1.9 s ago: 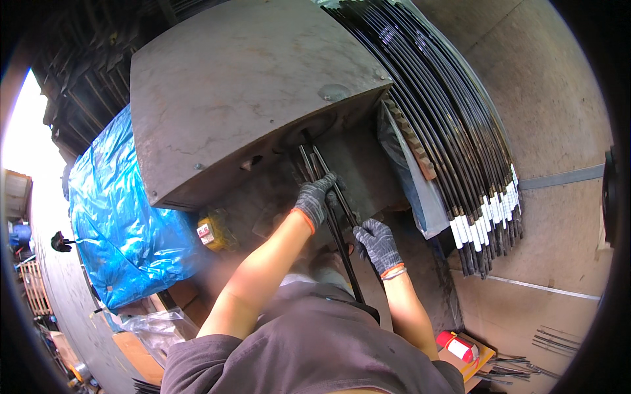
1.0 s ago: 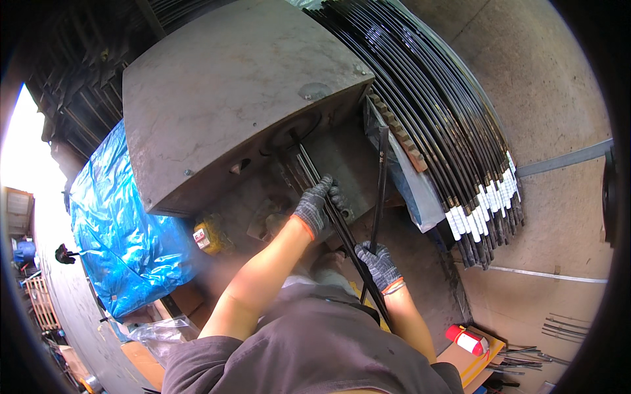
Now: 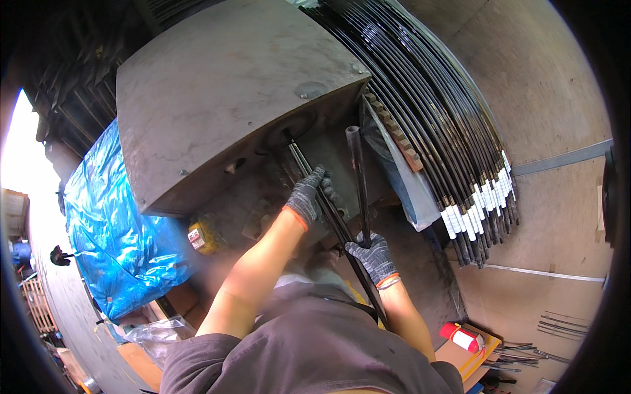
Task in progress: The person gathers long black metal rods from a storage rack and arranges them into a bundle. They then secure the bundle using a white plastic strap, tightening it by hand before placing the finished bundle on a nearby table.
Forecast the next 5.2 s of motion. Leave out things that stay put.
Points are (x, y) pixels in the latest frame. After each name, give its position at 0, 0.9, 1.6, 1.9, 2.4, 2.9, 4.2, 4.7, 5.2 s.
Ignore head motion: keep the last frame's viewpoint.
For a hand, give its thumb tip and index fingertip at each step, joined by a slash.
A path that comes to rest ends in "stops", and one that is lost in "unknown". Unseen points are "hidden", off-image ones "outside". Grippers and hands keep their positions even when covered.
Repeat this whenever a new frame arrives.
small bunch of black metal rods: (341, 230) (344, 225) (346, 223) (352, 232) (351, 229) (351, 236) (351, 236) (353, 237) (357, 244)
left hand: (322, 165)/(329, 175) (317, 152)/(324, 161) (317, 149)/(323, 156) (333, 170)/(341, 168) (356, 189)/(359, 190) (354, 196)/(359, 193) (370, 219)/(373, 210) (349, 191)/(354, 188) (312, 155)/(328, 155)
right hand: (349, 247)/(354, 248) (362, 268)/(363, 270) (361, 267)/(363, 258) (372, 281)/(370, 282) (367, 286)/(359, 283) (366, 285)/(360, 281) (430, 241)/(434, 235) (366, 280)/(364, 273) (367, 283)/(372, 279)

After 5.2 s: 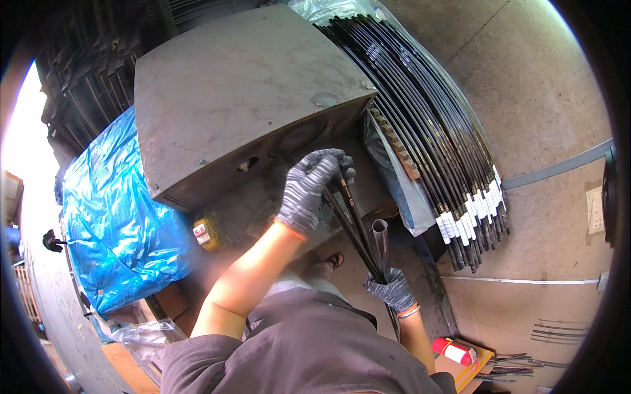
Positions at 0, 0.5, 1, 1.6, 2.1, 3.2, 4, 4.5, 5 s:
small bunch of black metal rods: (362, 241) (364, 248) (376, 248) (371, 250) (366, 248) (353, 240) (341, 235) (344, 232) (345, 229)
left hand: (328, 153)/(341, 155) (324, 179)/(337, 175) (347, 193)/(354, 173) (362, 198)/(365, 180) (360, 188)/(355, 167) (345, 174)/(339, 168) (321, 175)/(328, 179) (315, 163)/(324, 167) (314, 159)/(323, 164)
right hand: (367, 284)/(372, 280) (374, 286)/(375, 282) (373, 290)/(374, 281) (373, 302)/(368, 291) (378, 297)/(364, 290) (371, 289)/(365, 292) (357, 259)/(357, 260) (354, 245)/(355, 248) (352, 243)/(357, 241)

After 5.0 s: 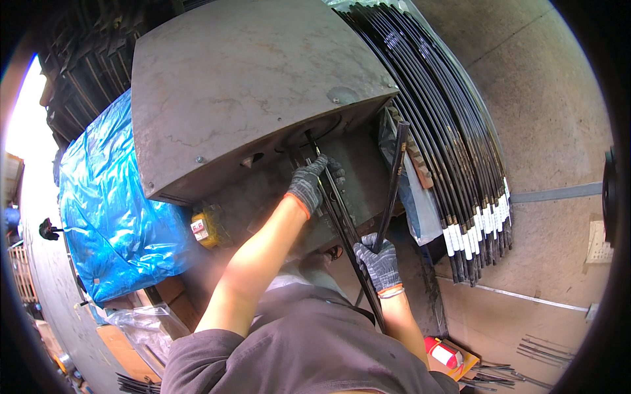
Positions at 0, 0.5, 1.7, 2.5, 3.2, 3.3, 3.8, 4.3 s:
small bunch of black metal rods: (349, 232) (351, 248) (368, 234) (367, 252) (361, 250) stops
left hand: (322, 156)/(331, 161) (318, 146)/(324, 155) (333, 151)/(337, 163) (350, 174)/(352, 164) (355, 192)/(361, 180) (358, 194)/(362, 183) (363, 197)/(360, 182) (366, 203)/(357, 185)
right hand: (355, 247)/(361, 246) (372, 291)/(367, 288) (360, 264)/(364, 261) (369, 294)/(360, 293) (363, 294)/(351, 294) stops

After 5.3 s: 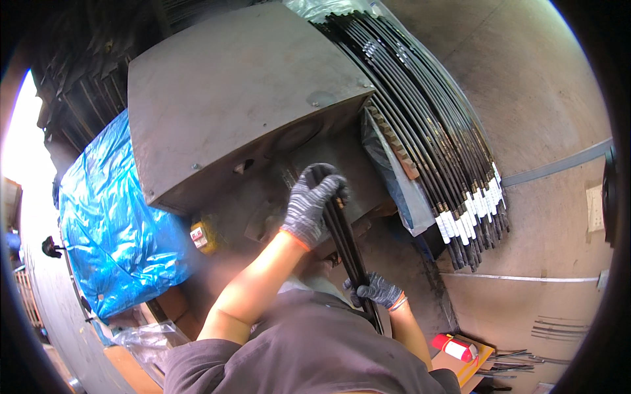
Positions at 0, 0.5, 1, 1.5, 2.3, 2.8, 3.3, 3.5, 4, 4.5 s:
small bunch of black metal rods: (348, 248) (323, 232) (443, 149) hidden hidden hidden hidden hidden hidden hidden
white strap: hidden hidden hidden hidden hidden (95, 313) (132, 306) (205, 319) (361, 322) (446, 314)
left hand: (337, 177)/(332, 171) (265, 129)/(271, 120) (334, 200)/(331, 185) (273, 303)/(265, 296) (202, 316)/(199, 309) (102, 310)/(98, 314) (136, 315)/(137, 309) (211, 334)/(199, 315) (359, 348)/(366, 312) (379, 286)/(389, 269)
right hand: (359, 293)/(348, 290) (401, 330)/(407, 326) (462, 210)/(472, 200) (448, 157)/(454, 139) (448, 168)/(460, 149) (427, 214)/(437, 197) (246, 286)/(243, 282) (216, 312)/(213, 311) (397, 321)/(379, 321) (505, 309)/(500, 317)

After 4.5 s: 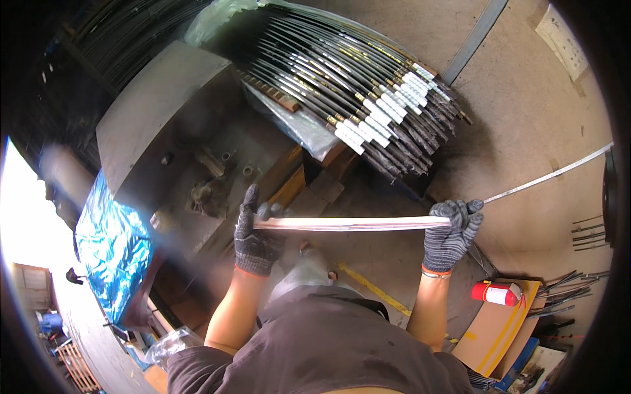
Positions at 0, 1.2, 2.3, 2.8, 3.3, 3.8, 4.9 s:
large bundle of black metal rods: (340, 74) (340, 74) (325, 64) (322, 67) (321, 71) (331, 75) (333, 77)
white strap: (350, 224) (340, 81) (337, 75) (338, 78) (331, 75) (346, 85) (378, 95)
left hand: (247, 204)/(254, 186) (300, 127)/(298, 128) (292, 112)/(293, 112) (292, 110)/(292, 111) (289, 105)/(295, 104) (315, 105)/(325, 102) (355, 78)/(364, 71)
right hand: (481, 206)/(475, 219) (365, 40)/(366, 42) (358, 46)/(365, 50) (357, 44)/(362, 47) (354, 40)/(363, 48) (372, 50)/(381, 51) (377, 61)/(383, 64)

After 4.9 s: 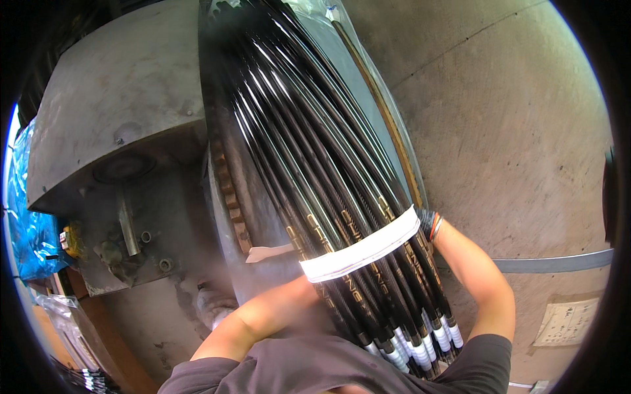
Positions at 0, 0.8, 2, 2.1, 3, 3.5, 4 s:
large bundle of black metal rods: (333, 192) (324, 187) (355, 225) (351, 222) (350, 235) (338, 248) (353, 264)
white strap: (363, 252) (359, 262) (391, 255) (386, 255) (370, 231) (346, 247) (368, 245)
left hand: (355, 234)/(371, 236) (348, 229)/(364, 228) (374, 187)/(378, 160) (375, 188)/(381, 160) (372, 187)/(375, 191) (340, 229)/(336, 231) (367, 232)/(355, 244)
right hand: (394, 197)/(396, 201) (384, 207)/(387, 214) (423, 220)/(411, 226) (414, 228)/(404, 228) (389, 195)/(383, 187) (376, 209)/(369, 215) (379, 224)/(371, 217)

